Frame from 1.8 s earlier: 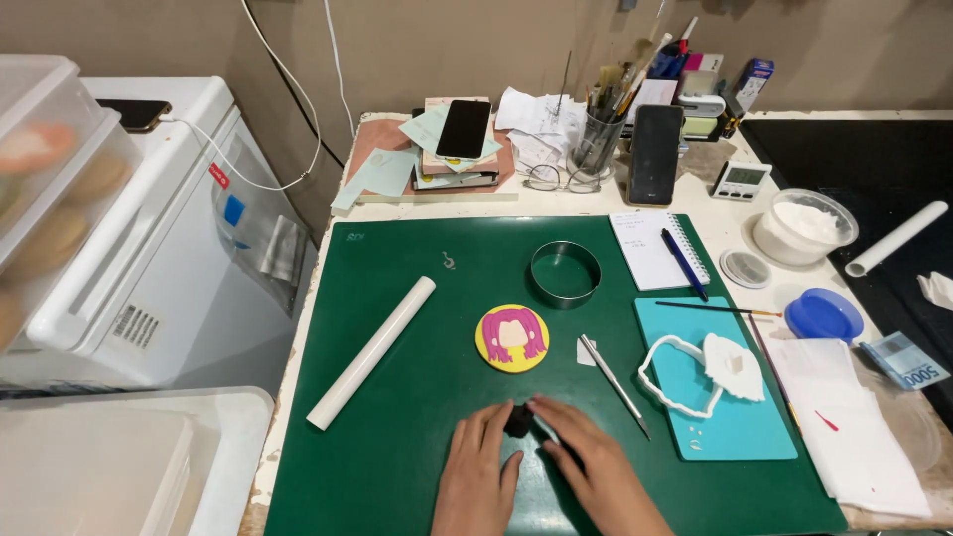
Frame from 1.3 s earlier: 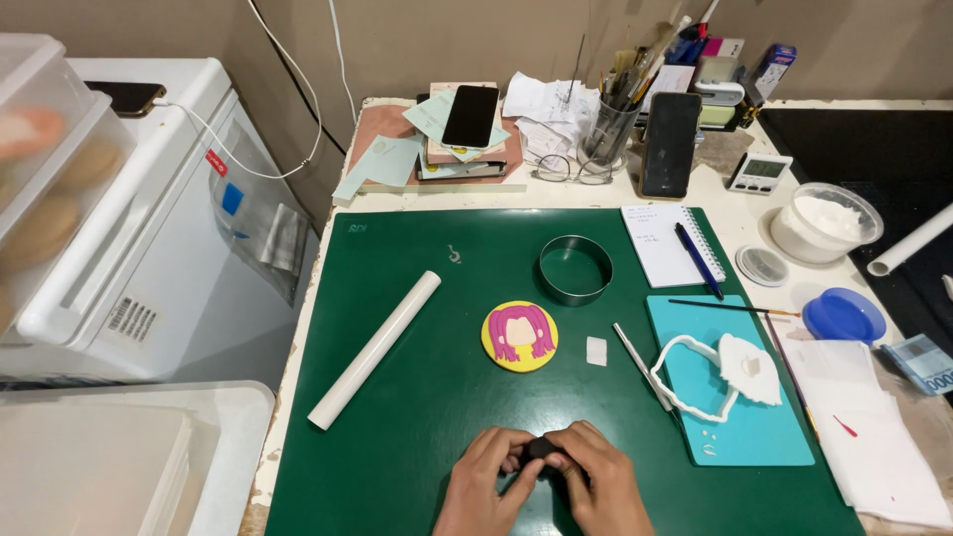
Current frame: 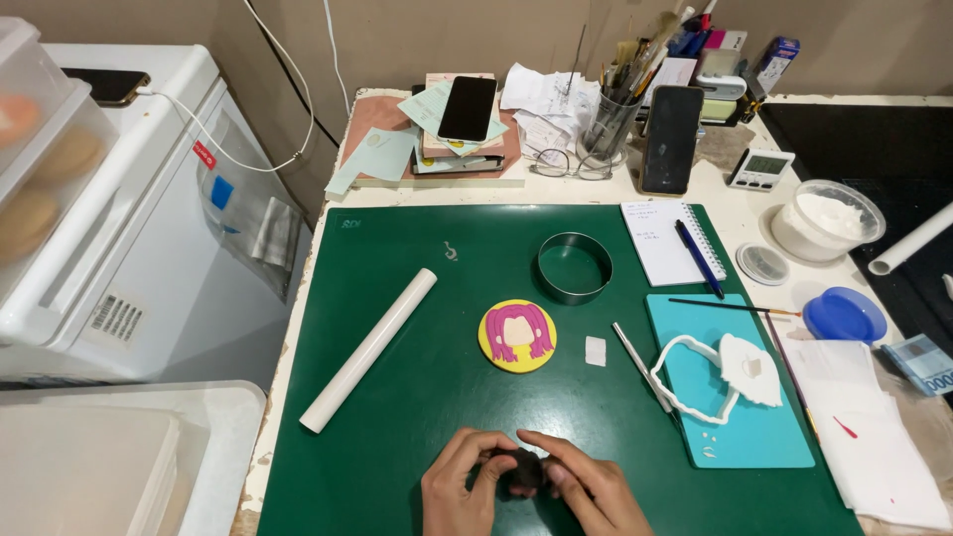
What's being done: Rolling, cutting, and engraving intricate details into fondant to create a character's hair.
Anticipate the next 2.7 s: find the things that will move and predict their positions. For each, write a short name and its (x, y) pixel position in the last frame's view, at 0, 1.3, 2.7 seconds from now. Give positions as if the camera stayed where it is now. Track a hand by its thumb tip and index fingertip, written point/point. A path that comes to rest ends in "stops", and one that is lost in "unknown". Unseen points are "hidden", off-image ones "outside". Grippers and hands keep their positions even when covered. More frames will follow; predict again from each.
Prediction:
black fondant piece: (520, 471) (555, 457) (538, 477)
left hand: (514, 446)/(516, 450) (534, 457)/(542, 417) (525, 452)/(538, 438)
right hand: (549, 461)/(517, 431) (563, 455)/(557, 449) (537, 489)/(530, 442)

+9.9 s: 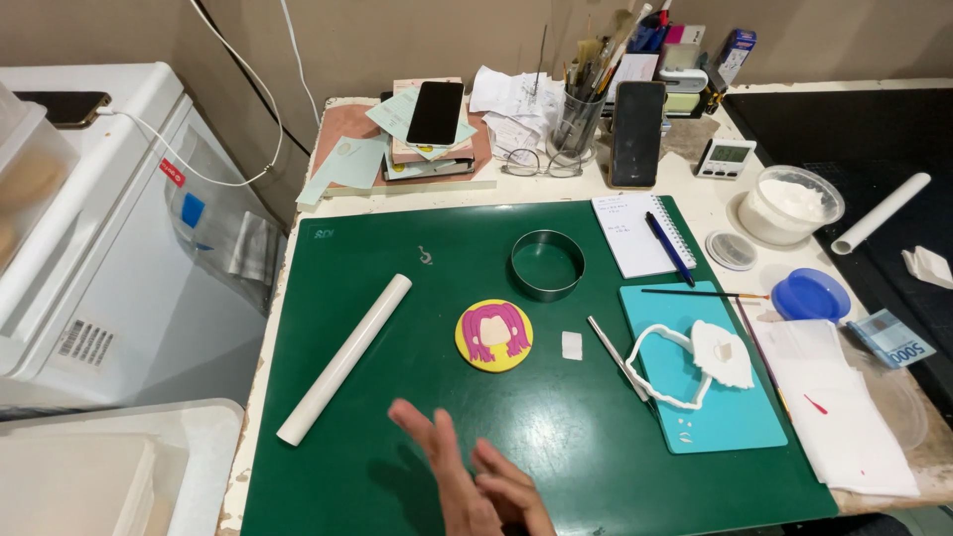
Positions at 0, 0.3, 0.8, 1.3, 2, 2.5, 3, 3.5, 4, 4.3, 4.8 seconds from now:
black fondant piece: hidden hidden (516, 430) (512, 433) (504, 438) (505, 434) (496, 426) (494, 426) (494, 442) (481, 453) (481, 454)
white rolling pin: (344, 359) (344, 359) (345, 362) (485, 447) (490, 451) (487, 427) (475, 409) (474, 428) (474, 507) (480, 533) (470, 475)
left hand: (494, 501)/(462, 418) (421, 404)/(410, 357) (335, 390)/(320, 372) (455, 471)/(458, 438) (460, 430)/(458, 369) (452, 405)/(453, 343) (450, 392)/(440, 326) (459, 430)/(437, 360) (479, 526)/(470, 495) outside/(451, 527) (476, 477)/(438, 399)
right hand: (473, 501)/(458, 482) (535, 456)/(507, 439) (506, 445)/(510, 414) (529, 399)/(547, 419) (533, 415)/(522, 360) (519, 388)/(510, 335) (507, 371)/(499, 320) (510, 397)/(506, 344) (501, 433)/(486, 412) (501, 448)/(507, 433) (496, 423)/(488, 369)

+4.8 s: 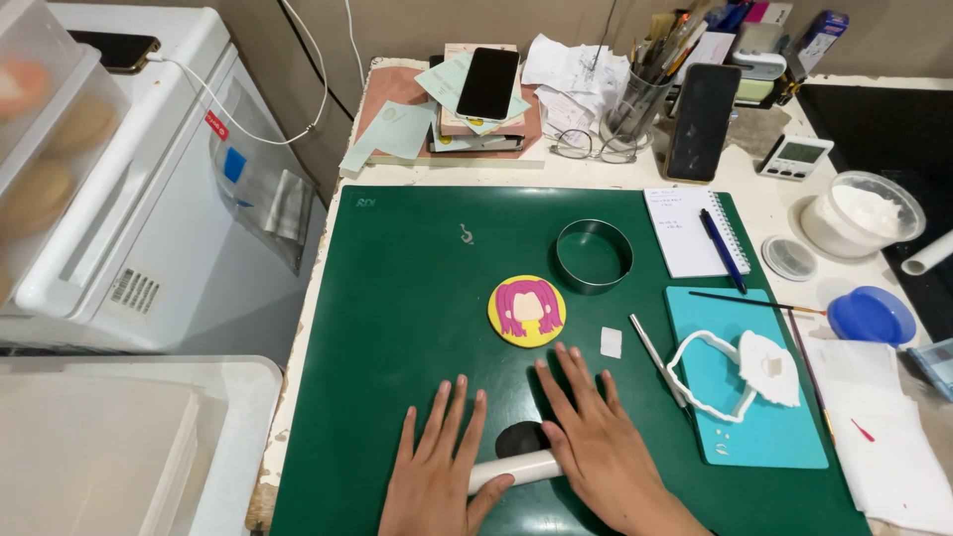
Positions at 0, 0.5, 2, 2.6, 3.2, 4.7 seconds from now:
black fondant piece: (523, 445) (521, 435) (512, 434) (523, 458) (537, 450) (552, 439)
white rolling pin: (518, 471) (510, 441) (505, 455) outside outside (536, 468)
left hand: (514, 466)/(484, 387) (486, 415)/(478, 346) (487, 429)/(464, 368) outside/(486, 528) outside (519, 461)/(510, 391)
right hand: (541, 417)/(535, 361) (530, 384)/(524, 330) (520, 420)/(510, 366) (521, 446)/(508, 439) (565, 471)/(546, 472) (569, 441)/(565, 386)

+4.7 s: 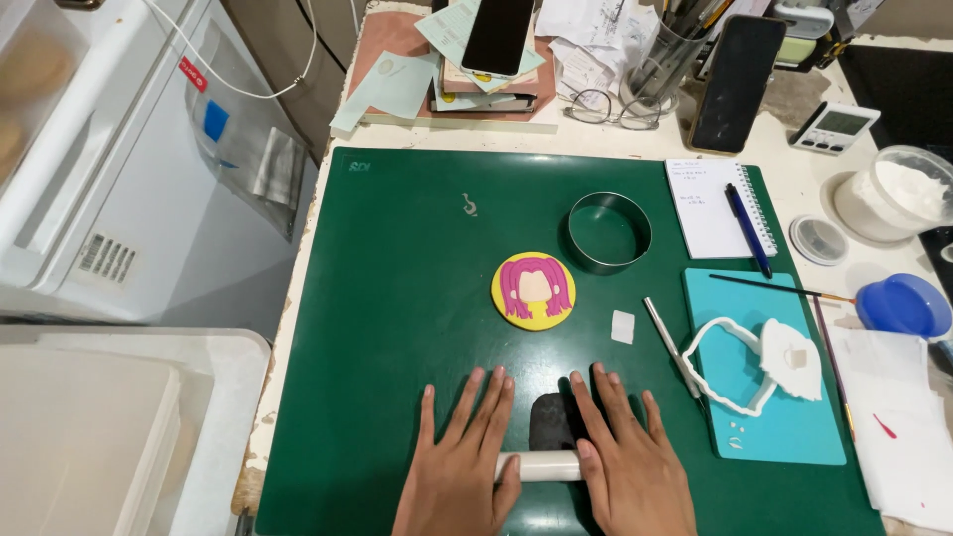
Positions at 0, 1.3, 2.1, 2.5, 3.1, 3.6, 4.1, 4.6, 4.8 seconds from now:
black fondant piece: (557, 435) (523, 437) (522, 428) (525, 429) (515, 430) (520, 447) (528, 445) (528, 437) (525, 438)
white rolling pin: (539, 466) (515, 462) (517, 460) (514, 423) (509, 464) (511, 528) outside (520, 474) (520, 446)
left hand: (521, 457)/(514, 383) (523, 491)/(500, 399) (487, 443)/(471, 379) (485, 377)/(474, 314) (492, 456)/(477, 411) outside/(458, 528) outside (518, 477)/(465, 399) (505, 418)/(466, 347)
right hand: (576, 437)/(573, 376) (544, 425)/(537, 372) (545, 431)/(548, 365) (539, 375)/(529, 318) (530, 447)/(527, 381) (513, 425)/(516, 412) (567, 445)/(573, 439) (575, 419)/(561, 367) (576, 386)/(563, 337)

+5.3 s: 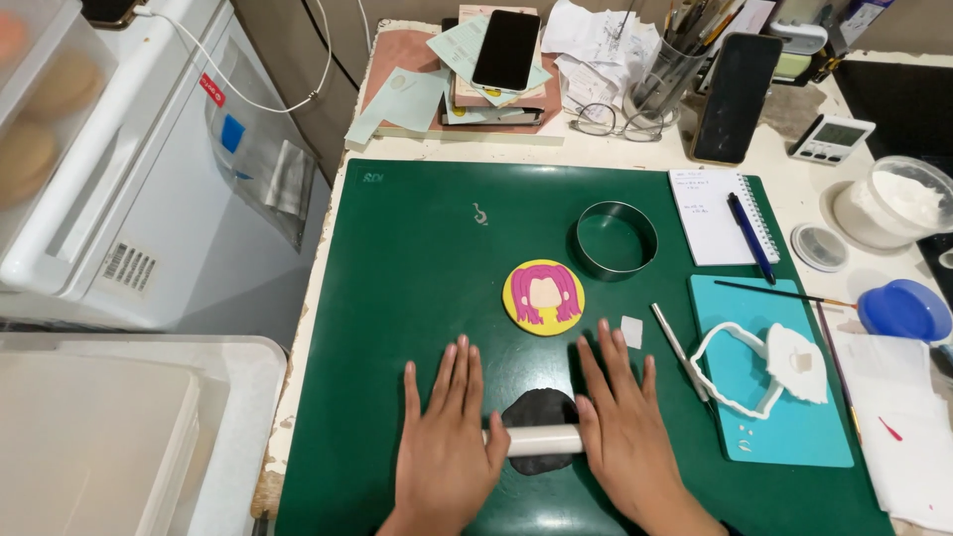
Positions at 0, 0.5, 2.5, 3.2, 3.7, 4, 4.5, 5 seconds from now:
black fondant piece: (541, 430) (537, 425) (548, 476) (547, 464) (547, 460) (545, 461) (543, 474) (560, 453)
white rolling pin: (536, 441) (529, 415) hidden (547, 470) (541, 430) (539, 478) outside outside
left hand: (499, 414)/(477, 348) (491, 379)/(478, 313) outside (523, 445)/(495, 373) (511, 363)/(492, 298) (519, 454)/(496, 385) outside outside
right hand: (580, 397)/(577, 342) (567, 358)/(559, 306) (615, 461)/(571, 464) (586, 418)/(584, 359) (580, 355)/(580, 297) (570, 443)/(569, 380) (550, 435)/(554, 436) (603, 448)/(596, 449)

